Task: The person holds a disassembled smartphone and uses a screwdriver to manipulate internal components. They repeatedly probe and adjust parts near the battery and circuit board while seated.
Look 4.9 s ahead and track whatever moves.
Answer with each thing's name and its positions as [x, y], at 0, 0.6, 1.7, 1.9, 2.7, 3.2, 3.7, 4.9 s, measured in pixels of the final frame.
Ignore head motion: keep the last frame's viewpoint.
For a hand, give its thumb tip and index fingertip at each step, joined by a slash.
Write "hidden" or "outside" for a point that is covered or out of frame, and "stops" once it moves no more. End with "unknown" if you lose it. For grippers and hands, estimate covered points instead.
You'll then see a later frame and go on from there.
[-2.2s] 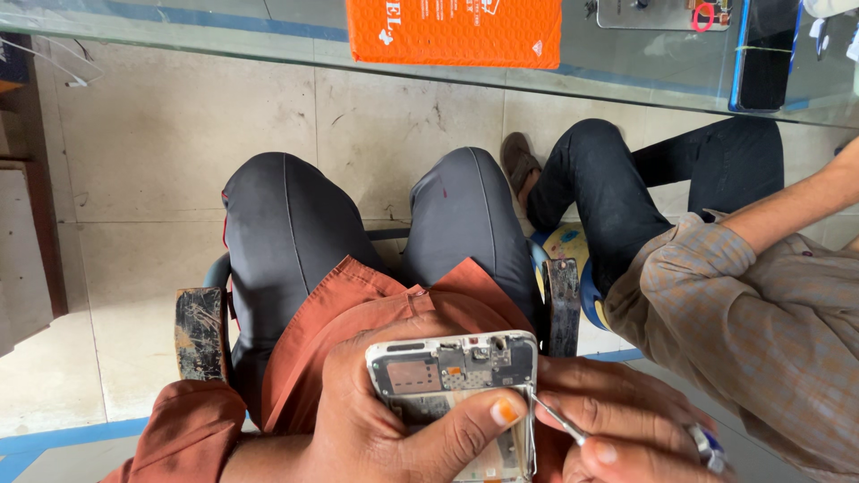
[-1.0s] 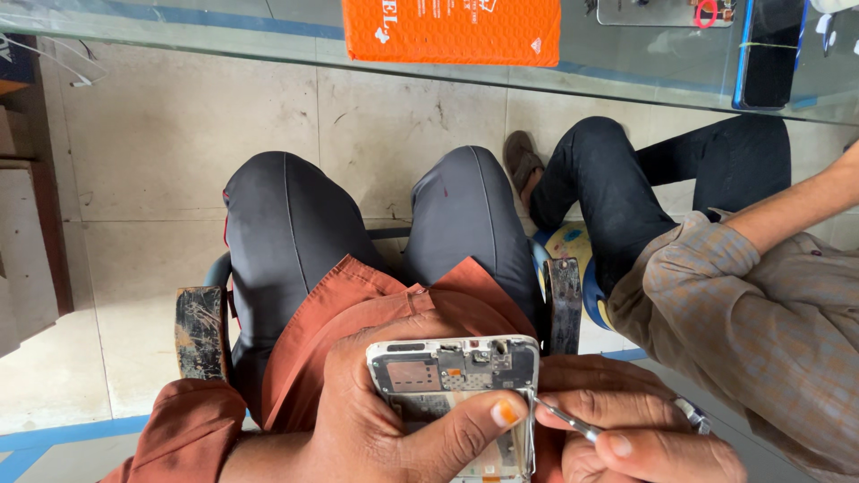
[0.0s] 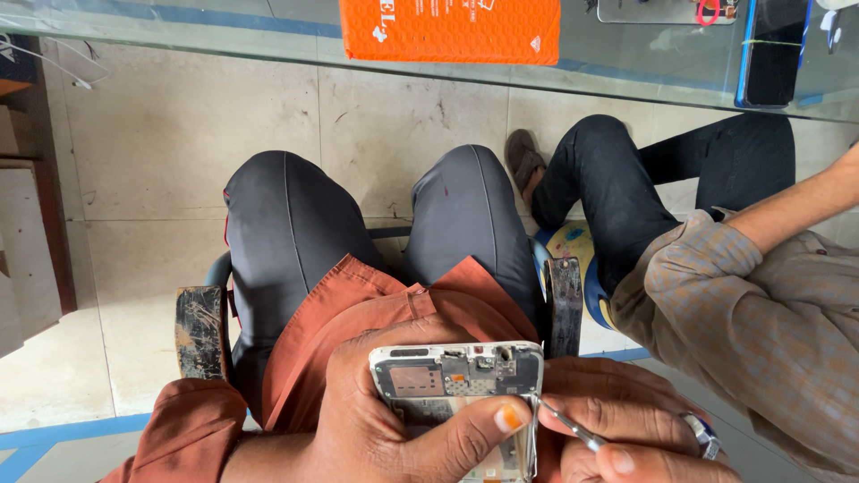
black and silver precision screwdriver: [593, 441] [592, 440] [576, 428] [598, 426] [620, 436] [633, 442] [590, 424] [591, 427]
right hand: [618, 444]/[569, 417] [615, 434]/[575, 416] [573, 413]/[576, 383] outside/[648, 439] [615, 452]/[623, 413] [587, 451]/[590, 398] outside/[625, 432] [598, 463]/[631, 430]

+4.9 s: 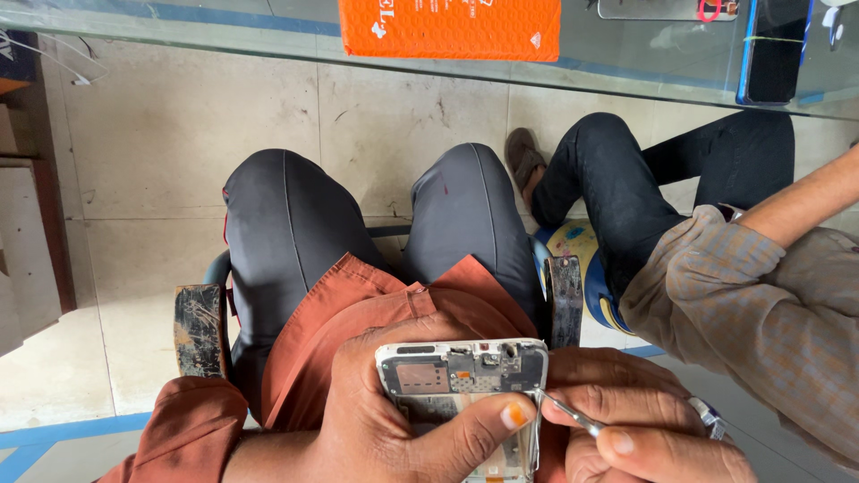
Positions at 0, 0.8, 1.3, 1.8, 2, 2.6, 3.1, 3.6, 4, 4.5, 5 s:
black and silver precision screwdriver: [593, 428] [589, 432] [628, 441] [634, 475] [631, 469] [631, 475] [627, 477] [552, 434] [540, 422] [660, 457] [659, 465]
left hand: [514, 410]/[502, 391] [515, 420]/[507, 394] [525, 405]/[509, 387] [504, 384]/[504, 355] [503, 383]/[499, 354] [502, 389]/[504, 353] [507, 391]/[509, 352] [500, 379]/[495, 355] [499, 382]/[490, 361] [519, 400]/[503, 362] [520, 397]/[503, 362]
right hand: [601, 464]/[634, 430] [556, 467]/[620, 431] outside/[707, 452] [628, 465]/[636, 430] outside/[634, 436] outside/[622, 435] outside/[627, 447] [535, 472]/[563, 432] [534, 473]/[555, 436] [640, 461]/[610, 422] [647, 482]/[613, 425]

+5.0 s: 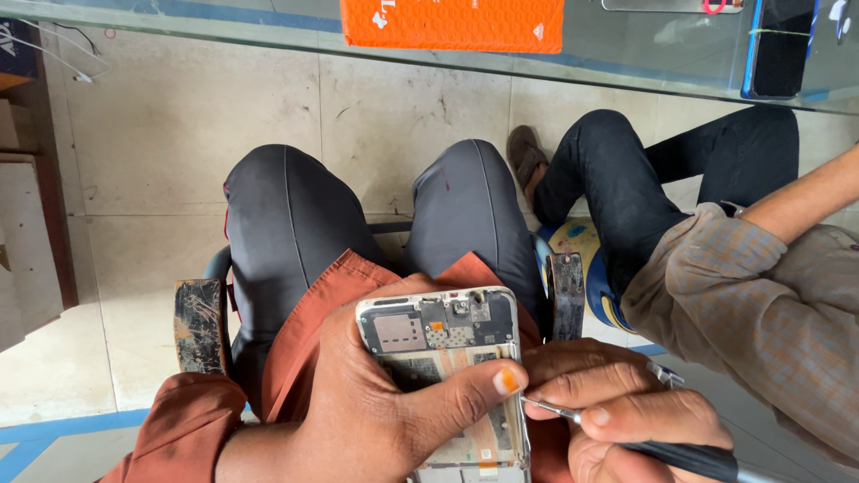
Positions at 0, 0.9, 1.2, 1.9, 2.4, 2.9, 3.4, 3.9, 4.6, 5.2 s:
disassembled white smartphone: [451, 392] [442, 386] [446, 388] [446, 383] [447, 387] [447, 388] [447, 388] [439, 379] [448, 387] [431, 382]
black and silver precision screwdriver: [650, 449] [551, 414] [650, 439] [543, 418] [665, 429] [657, 435] [643, 446] [536, 417] [644, 447] [544, 419]
left hand: [511, 379]/[496, 347] [498, 367]/[475, 345] [499, 371]/[476, 346] [502, 367]/[476, 346] [503, 370]/[483, 344] [502, 369]/[484, 338] [502, 369]/[484, 345] [495, 360]/[473, 341] [502, 369]/[482, 351] [486, 359]/[465, 344]
right hand: [637, 466]/[605, 412] [515, 444]/[531, 419] [623, 439]/[609, 409] [547, 444]/[571, 418] [634, 437]/[595, 397] [623, 433]/[604, 402] [628, 443]/[612, 394] [539, 456]/[559, 425] [613, 444]/[599, 402] [556, 443]/[567, 416]

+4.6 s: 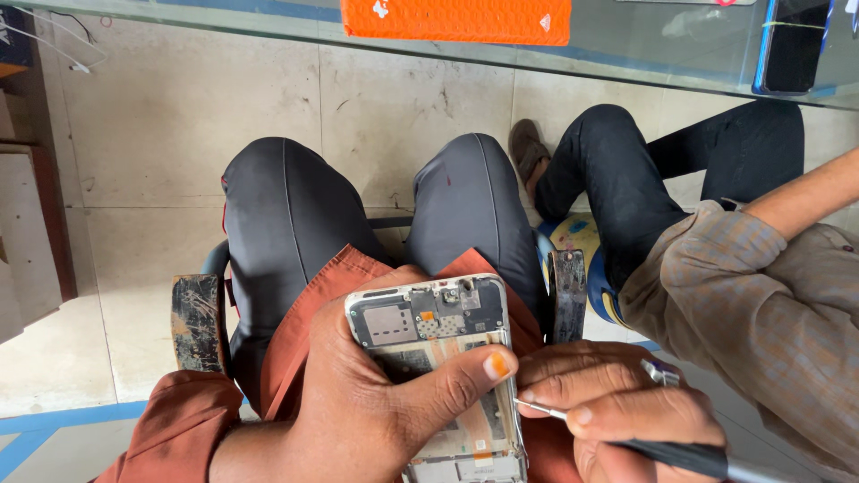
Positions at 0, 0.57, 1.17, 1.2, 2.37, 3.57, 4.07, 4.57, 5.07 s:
disassembled white smartphone: [444, 385] [426, 380] [440, 383] [439, 383] [427, 374] [429, 368] [425, 359] [426, 372] [435, 370]
black and silver precision screwdriver: [643, 448] [542, 417] [621, 460] [621, 461] [615, 462] [630, 477] [536, 435] [652, 468] [651, 475]
left hand: [499, 368]/[479, 349] [483, 357]/[462, 341] [493, 367]/[474, 345] [493, 366]/[472, 344] [480, 338]/[470, 311] [477, 325]/[477, 286] [479, 318]/[476, 288] [479, 337]/[472, 300] [496, 335]/[473, 306]
right hand: [611, 445]/[597, 401] [553, 442]/[564, 415] [596, 449]/[602, 414] [594, 451]/[600, 416] [582, 461]/[591, 425] [563, 459]/[601, 429] [545, 463]/[544, 441] [613, 473]/[620, 434] [590, 480]/[599, 432]

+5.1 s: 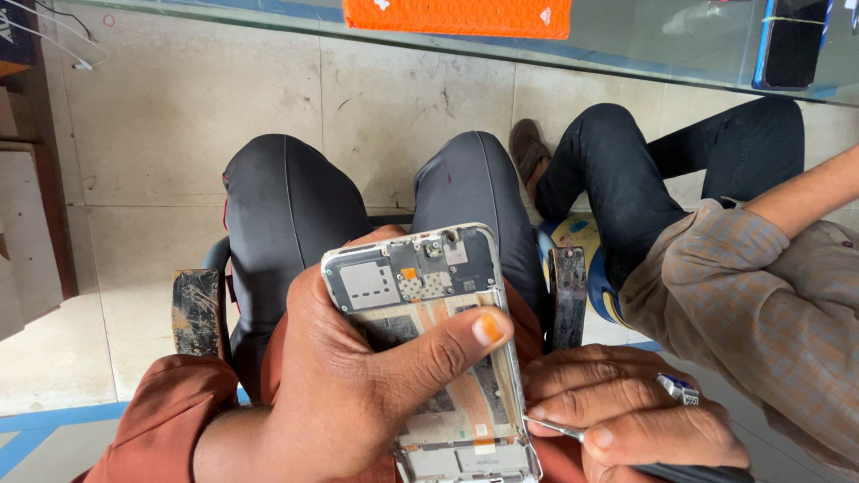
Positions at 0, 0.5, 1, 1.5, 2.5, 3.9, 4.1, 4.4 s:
disassembled white smartphone: [434, 362] [431, 362] [424, 350] [427, 360] [420, 350] [431, 362] stops
black and silver precision screwdriver: [651, 470] [644, 472] [540, 431] [644, 473] [539, 430] [636, 477] stops
left hand: [495, 328]/[472, 299] [494, 328]/[480, 300] [486, 312]/[476, 290] [482, 326]/[472, 297] [480, 311]/[480, 281] [493, 333]/[480, 302] stops
right hand: [590, 475]/[598, 427] [581, 455]/[609, 421] [540, 452]/[548, 425] [583, 461]/[614, 430] [539, 449]/[556, 433] [583, 465]/[610, 437] stops

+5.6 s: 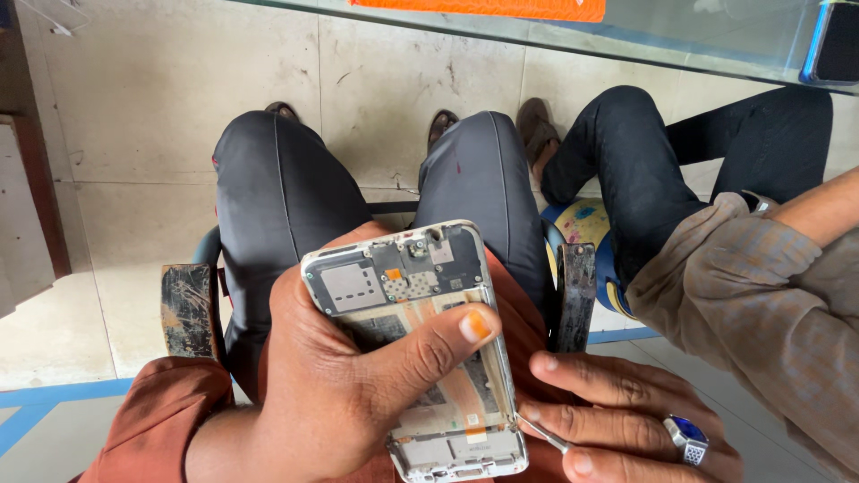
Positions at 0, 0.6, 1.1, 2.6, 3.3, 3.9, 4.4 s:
disassembled white smartphone: [419, 352] [414, 341] [418, 345] [416, 345] [419, 359] [419, 367] [419, 389]
black and silver precision screwdriver: [561, 444] [539, 430] [548, 446] outside [730, 455] [660, 398] [592, 417]
left hand: [480, 318]/[472, 290] [468, 304]/[471, 275] [470, 311]/[466, 275] [477, 312]/[444, 288] [473, 326]/[449, 302] [463, 320]/[448, 302] [457, 359]/[436, 280]
right hand: [575, 478]/[577, 448] [554, 458]/[560, 438] [570, 474]/[576, 454] [525, 464]/[521, 412] [710, 478]/[679, 375] [649, 400]/[628, 359] [522, 448]/[515, 408]

